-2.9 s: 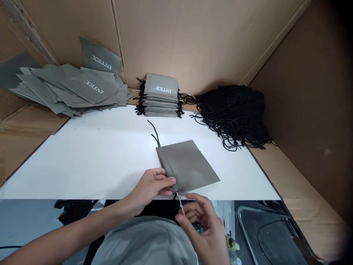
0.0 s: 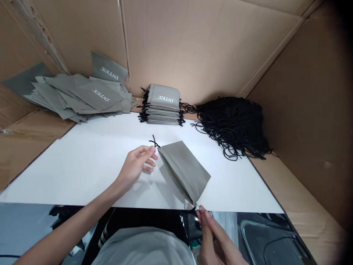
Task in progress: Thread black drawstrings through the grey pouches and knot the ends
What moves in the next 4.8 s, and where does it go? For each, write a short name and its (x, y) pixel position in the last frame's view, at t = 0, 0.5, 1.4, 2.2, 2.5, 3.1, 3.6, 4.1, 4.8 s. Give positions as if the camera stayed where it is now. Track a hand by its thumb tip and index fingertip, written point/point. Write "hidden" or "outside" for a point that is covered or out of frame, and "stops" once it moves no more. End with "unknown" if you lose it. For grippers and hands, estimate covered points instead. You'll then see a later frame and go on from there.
grey fabric pouch: (185, 170) (186, 173) (184, 174) (184, 181) (185, 182) (187, 179) (187, 180) (189, 181) (188, 176)
black drawstring: (156, 144) (156, 146) (156, 148) (157, 148) (158, 149) (163, 149) (159, 151) stops
thin metal threading needle: (197, 207) (197, 210) (181, 215) (168, 219) (168, 221) hidden hidden hidden hidden
left hand: (157, 146)/(155, 154) (163, 152)/(160, 158) (162, 155)/(158, 161) (164, 156)/(159, 163) (165, 158)/(160, 165) (172, 161)/(163, 163) (165, 161)/(158, 166) (164, 161)/(157, 169) (170, 166)/(156, 156)
right hand: (202, 219)/(204, 214) (196, 223)/(203, 213) (182, 215)/(180, 216) (168, 223)/(169, 226) (168, 223)/(168, 228) (170, 223)/(173, 230) (170, 224)/(171, 231) (166, 222)/(166, 228) (188, 214)/(196, 212)

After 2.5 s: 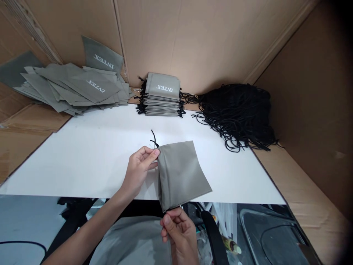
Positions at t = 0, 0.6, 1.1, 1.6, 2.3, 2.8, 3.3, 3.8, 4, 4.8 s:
grey fabric pouch: (183, 174) (185, 171) (185, 172) (187, 173) (186, 168) (179, 149) (179, 136) (176, 132) stops
black drawstring: (155, 141) (160, 141) (156, 143) (156, 143) (158, 145) (156, 140) (156, 132) (154, 127) (154, 126) (152, 144)
thin metal threading needle: (165, 211) hidden hidden hidden hidden (204, 170) (211, 146) (203, 144) stops
left hand: (161, 150)/(157, 157) (168, 153)/(159, 155) (161, 154)/(155, 158) (161, 153)/(154, 162) (167, 158)/(154, 149) (167, 153)/(161, 150) (165, 142)/(161, 144) (153, 138)/(156, 143) (153, 138)/(157, 143) (156, 141)/(150, 148)
right hand: (165, 214)/(166, 218) (167, 214)/(170, 219) (167, 214)/(168, 220) (162, 213)/(164, 218) (185, 206)/(194, 203) (200, 171)/(201, 169) (202, 146)/(207, 144) (199, 146)/(204, 144) stops

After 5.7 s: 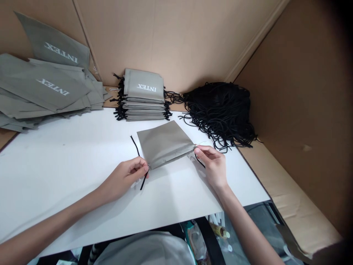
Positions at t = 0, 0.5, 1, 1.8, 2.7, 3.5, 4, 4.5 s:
grey fabric pouch: (164, 144) (164, 144) (163, 144) (167, 143) (157, 142) (158, 145) stops
black drawstring: (145, 169) (144, 168) (144, 169) (147, 163) (147, 156) (141, 154) (145, 152) (146, 150)
thin metal threading needle: (198, 146) (149, 166) (149, 165) (152, 161) (152, 154) (149, 153) (156, 153) (161, 157)
left hand: (149, 166)/(146, 176) (147, 169)/(144, 175) (147, 167)/(145, 174) (147, 164)/(145, 170) (145, 156)/(148, 156) (140, 152)/(141, 154) (143, 153)/(146, 153) (145, 151)/(147, 153)
right hand: (195, 150)/(196, 148) (196, 149)/(195, 152) (196, 150)/(193, 152) (197, 151)/(196, 152) (158, 156)/(154, 155) (154, 157)/(149, 152) stops

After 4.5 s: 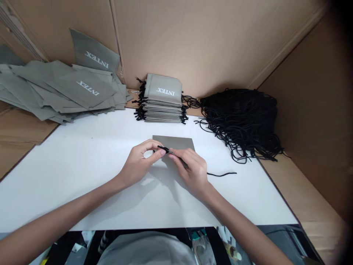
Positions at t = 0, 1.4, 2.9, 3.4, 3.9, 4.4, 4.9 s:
grey fabric pouch: (176, 146) (176, 147) (184, 148) (183, 148) (185, 147) (188, 149) (189, 146)
black drawstring: (164, 149) (162, 153) (158, 158) (159, 155) (160, 155) (159, 161) (161, 153)
thin metal threading needle: (179, 158) (179, 159) (174, 164) (179, 162) (179, 161) (172, 165) (183, 160)
left hand: (163, 150)/(165, 153) (167, 157)/(169, 151) (161, 154)/(147, 163) (152, 139)/(139, 158) (156, 145)/(141, 163) (157, 153)/(146, 168) (138, 131)/(132, 119)
right hand: (173, 157)/(168, 153) (173, 160)/(168, 156) (171, 163)/(168, 162) (172, 161)/(170, 160) (172, 160)/(171, 160) (172, 163)/(169, 163) (177, 159)/(175, 158)

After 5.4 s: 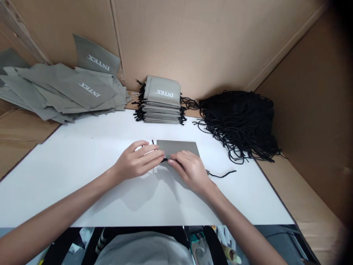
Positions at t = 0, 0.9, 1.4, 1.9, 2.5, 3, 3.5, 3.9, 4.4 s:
grey fabric pouch: (179, 150) (174, 158) (176, 167) (178, 165) (175, 166) (182, 175) (175, 182) (178, 176) (175, 173)
black drawstring: (164, 159) (165, 159) (169, 159) (175, 179) (176, 165) (176, 167) (177, 174) (177, 182) (176, 188)
thin metal threading needle: (175, 161) (181, 160) (189, 158) (191, 160) (190, 164) (189, 165) (187, 167) (198, 177) (199, 190)
left hand: (159, 159)/(163, 164) (150, 129)/(148, 131) (160, 169)/(158, 168) (92, 236)/outside (171, 187)/(179, 190) (175, 189)/(180, 192) unknown
right hand: (170, 160)/(169, 162) (176, 159)/(181, 167) (183, 158)/(184, 164) (186, 161)/(186, 165) (186, 166)/(184, 170) (185, 169)/(183, 173) (186, 172)/(184, 175) (191, 179)/(190, 180) (187, 187)/(184, 188)

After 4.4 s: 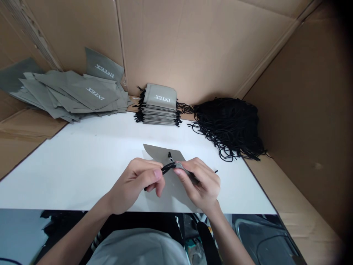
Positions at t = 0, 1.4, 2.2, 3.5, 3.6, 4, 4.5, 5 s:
grey fabric pouch: (168, 158) (166, 156) (173, 162) (163, 155) (165, 153) (162, 153) (162, 150) (151, 146)
black drawstring: (168, 166) (169, 164) (158, 173) (152, 154) (151, 152) (149, 146) (189, 168) (178, 164)
thin metal threading needle: (186, 171) (182, 172) (175, 178) (165, 161) (166, 161) (177, 161) (189, 162) (197, 161)
left hand: (161, 169)/(157, 200) (166, 167)/(166, 171) (162, 153)/(157, 143) unknown
right hand: (178, 170)/(175, 168) (174, 171)/(172, 169) (170, 177)/(166, 173) (160, 160)/(160, 158) (159, 160)/(158, 158) (178, 153)/(175, 147) (190, 161)/(187, 166) (208, 161)/(207, 165)

